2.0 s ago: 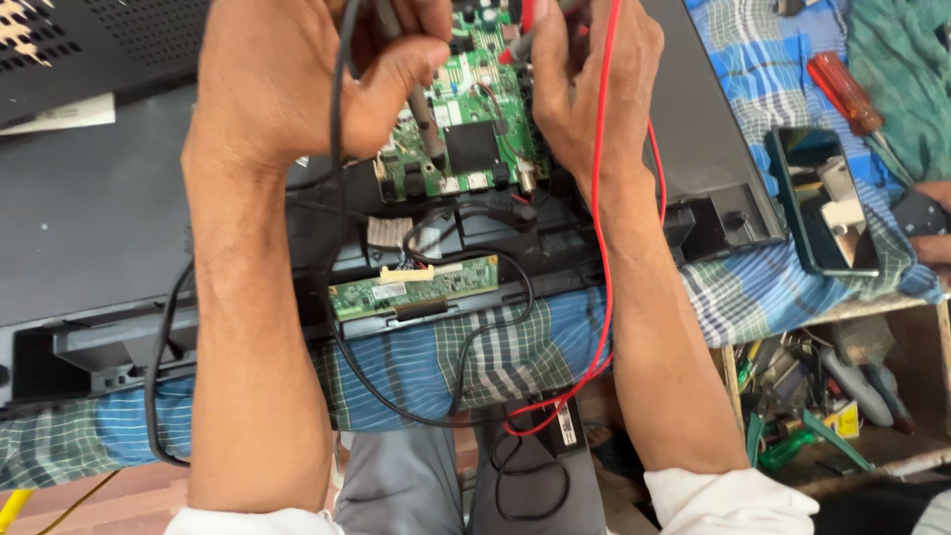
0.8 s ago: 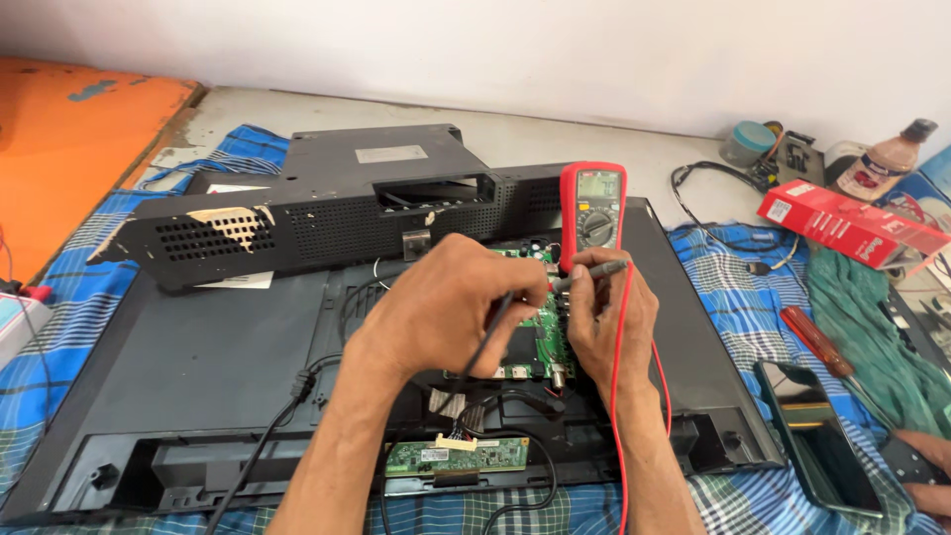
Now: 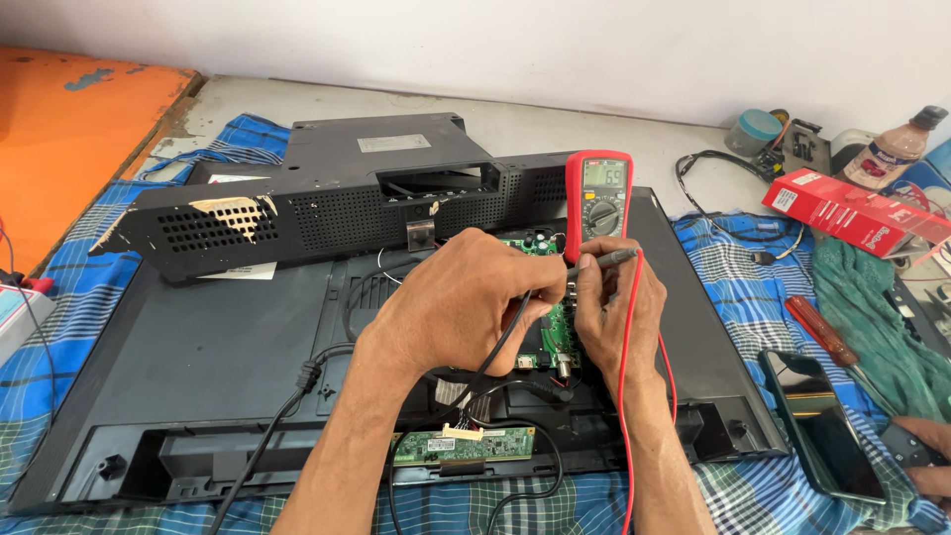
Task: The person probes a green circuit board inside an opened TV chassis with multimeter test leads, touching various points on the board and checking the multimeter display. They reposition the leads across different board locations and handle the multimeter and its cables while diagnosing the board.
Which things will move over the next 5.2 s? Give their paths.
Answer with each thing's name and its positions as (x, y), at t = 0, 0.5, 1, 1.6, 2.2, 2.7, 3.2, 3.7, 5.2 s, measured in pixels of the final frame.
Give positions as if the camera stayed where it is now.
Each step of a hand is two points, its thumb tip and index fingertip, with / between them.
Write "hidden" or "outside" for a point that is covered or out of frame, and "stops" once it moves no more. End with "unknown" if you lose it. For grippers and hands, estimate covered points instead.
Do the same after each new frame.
left hand: (530, 312)/(532, 304) (528, 311)/(530, 303) (528, 310)/(529, 301) (529, 309)/(531, 303) (530, 315)/(533, 306) (529, 312)/(534, 304) (527, 307)/(531, 303) (528, 308)/(528, 300) (541, 327)/(543, 321)

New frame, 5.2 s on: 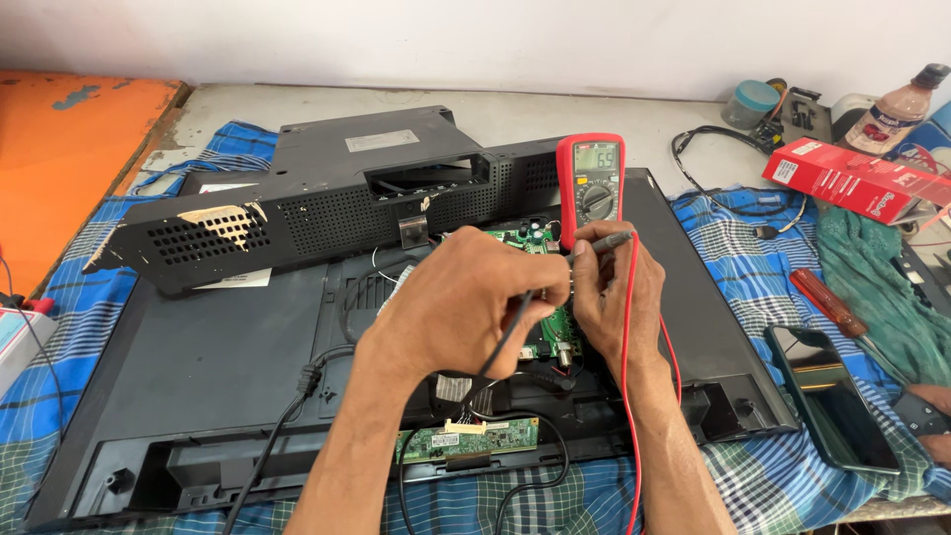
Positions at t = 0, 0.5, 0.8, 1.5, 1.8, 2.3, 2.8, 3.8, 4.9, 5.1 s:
black multimeter test probe: (528, 297) (512, 294) (505, 289) (416, 210) (400, 206) (388, 205) (478, 271) (512, 291) hidden hidden
left hand: (536, 312)/(536, 306) (523, 310)/(526, 305) (517, 307)/(519, 301) (409, 173)/(406, 169) (386, 163)/(379, 158) (372, 162)/(361, 154) (488, 248)/(491, 243) (534, 305)/(540, 300) (574, 392)/(615, 367) (577, 393)/(610, 373)

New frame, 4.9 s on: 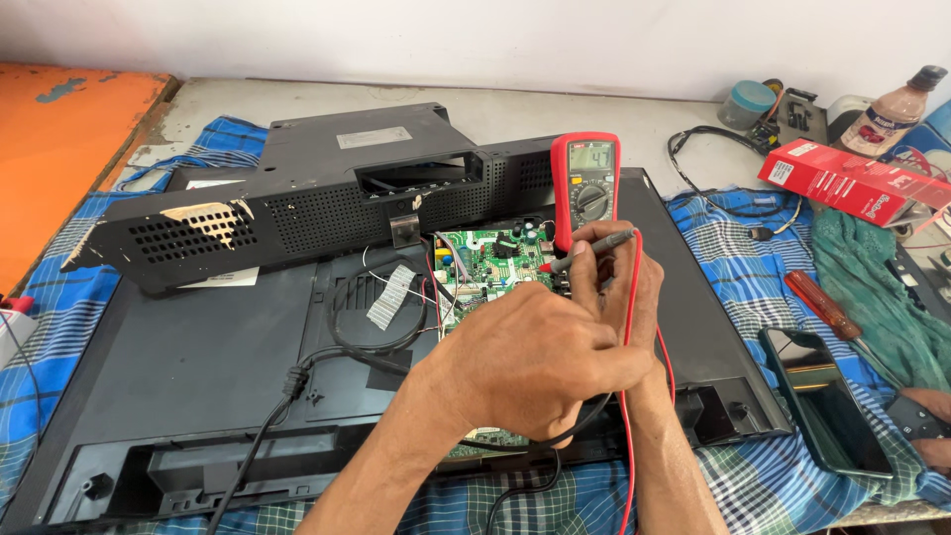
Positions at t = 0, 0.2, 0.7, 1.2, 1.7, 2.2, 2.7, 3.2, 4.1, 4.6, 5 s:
red multimeter test probe: (591, 250) (590, 250) (591, 249) (593, 250) (593, 250) (592, 249) (588, 249) (594, 247) (584, 251) (570, 252) (566, 254)
black multimeter test probe: hidden hidden hidden hidden hidden hidden (566, 335) (584, 352) (616, 383) (612, 380) (601, 362)
left hand: (569, 394)/(611, 369) (572, 395)/(606, 376) (566, 397)/(605, 380) (568, 411)/(617, 385) (583, 423)/(616, 396) (566, 377)/(596, 360) (554, 331)/(561, 330) (602, 390)/(610, 377) (670, 480)/(665, 452) (668, 483)/(680, 460) (638, 444)/(659, 428)
right hand: (578, 240)/(583, 237) (577, 239)/(583, 238) (579, 239)/(584, 239) (579, 239)/(585, 239) (577, 240)/(584, 240) (579, 238)/(584, 237) (577, 239)/(582, 235) (584, 239)/(589, 233) (575, 245)/(574, 240) (561, 248)/(562, 240) (559, 246)/(564, 243)

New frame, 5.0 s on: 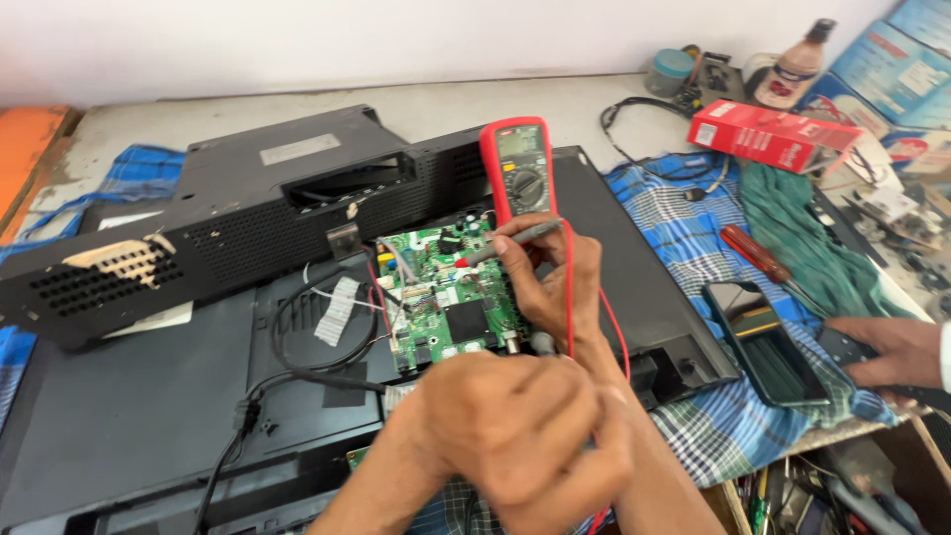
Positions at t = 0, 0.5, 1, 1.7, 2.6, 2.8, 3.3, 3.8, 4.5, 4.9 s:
red multimeter test probe: (510, 242) (515, 236) (610, 233) (595, 253) (573, 246) (536, 248) (518, 257) (517, 257) (555, 266) (553, 267)
black multimeter test probe: (544, 346) (338, 258) (282, 255) (259, 278) (285, 289) (283, 289) (285, 291) (291, 292) (294, 293) (299, 295)
left hand: (587, 420)/(602, 402) (333, 221)/(329, 227) (250, 248)/(197, 234) (189, 227)/(167, 223) (238, 241)/(215, 235) (239, 239)/(215, 236) (241, 244)/(212, 241) (250, 244)/(226, 240) (254, 243)/(232, 242) (260, 248)/(238, 242)
right hand: (502, 236)/(506, 232) (509, 226)/(514, 227) (621, 225)/(612, 226) (617, 228)/(590, 246) (588, 226)/(566, 242) (544, 239)/(525, 244) (519, 246)/(501, 249) (517, 246)/(500, 252) (555, 252)/(541, 259) (559, 251)/(540, 259)

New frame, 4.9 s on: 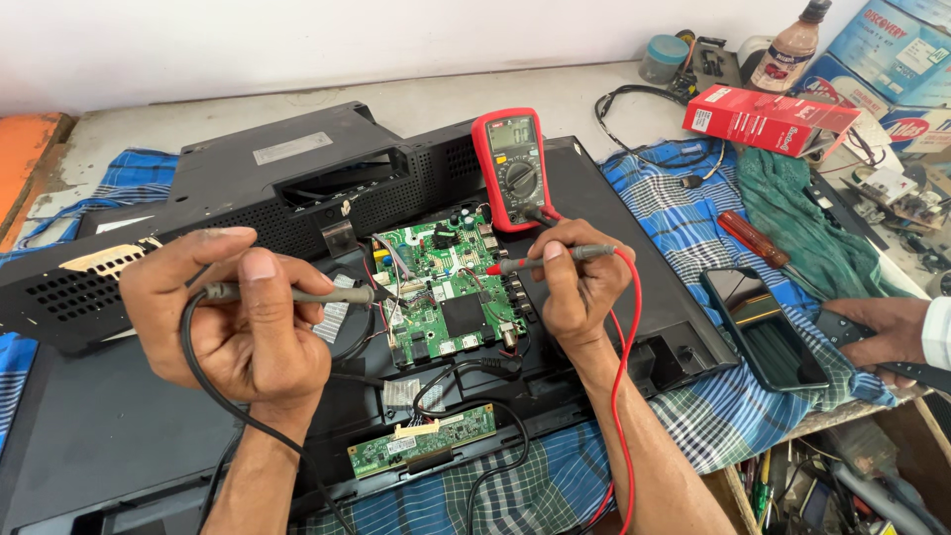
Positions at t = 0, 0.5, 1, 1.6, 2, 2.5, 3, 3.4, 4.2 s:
red multimeter test probe: (550, 260) (549, 252) (530, 243) (487, 261) (486, 255) (496, 259) (497, 281) (495, 280) (513, 255)
black multimeter test probe: (293, 294) (298, 291) (306, 288) (306, 289) (306, 290) (310, 289) (310, 291) (309, 292) (329, 285)
left hand: (252, 248)/(230, 243) (263, 259)/(240, 260) (275, 256)/(247, 254) (274, 255)/(245, 254) (272, 256)/(245, 257) (275, 257)/(247, 255) (279, 260)/(247, 258) (276, 261)/(247, 257) (299, 244)/(278, 235)
right hand: (555, 243)/(536, 252) (553, 239)/(541, 244) (530, 234)/(518, 235) (484, 255)/(473, 256) (488, 253)/(477, 255) (494, 254)/(482, 256) (496, 278)/(485, 278) (494, 277)/(482, 276) (519, 240)/(502, 249)

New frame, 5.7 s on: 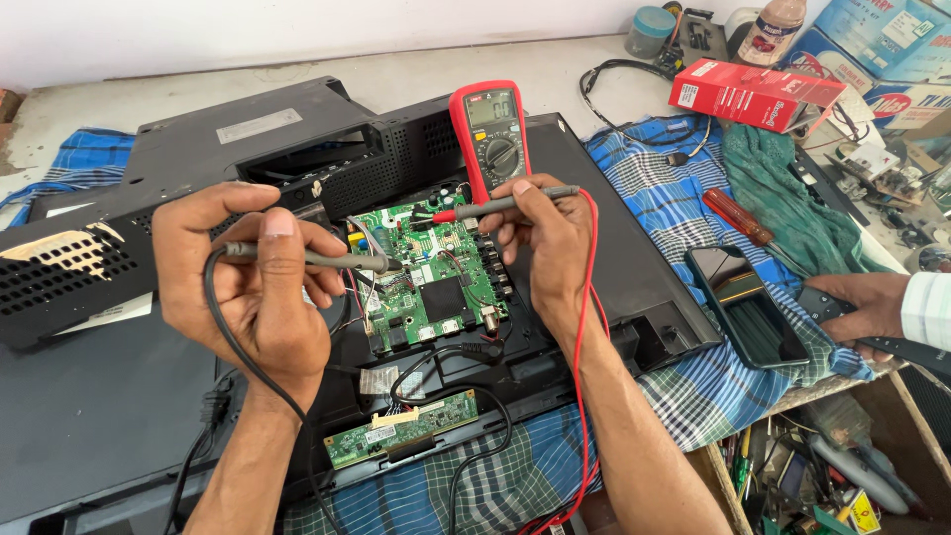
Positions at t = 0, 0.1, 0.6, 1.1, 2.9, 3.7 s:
red multimeter test probe: (502, 204) (505, 215) (505, 227) (506, 227) (516, 214) (517, 214)
black multimeter test probe: (312, 257) (310, 260) (344, 278) (365, 292) (404, 310) (411, 316)
left hand: (274, 209)/(259, 204) (273, 211)/(257, 206) (321, 230)/(313, 223) (364, 248)/(363, 242) (409, 283)/(416, 280) (412, 292)/(422, 289)
right hand: (524, 187)/(500, 200) (526, 189)/(501, 206) (520, 202)/(499, 223) (520, 201)/(499, 222) (532, 191)/(510, 207) (532, 191)/(511, 207)

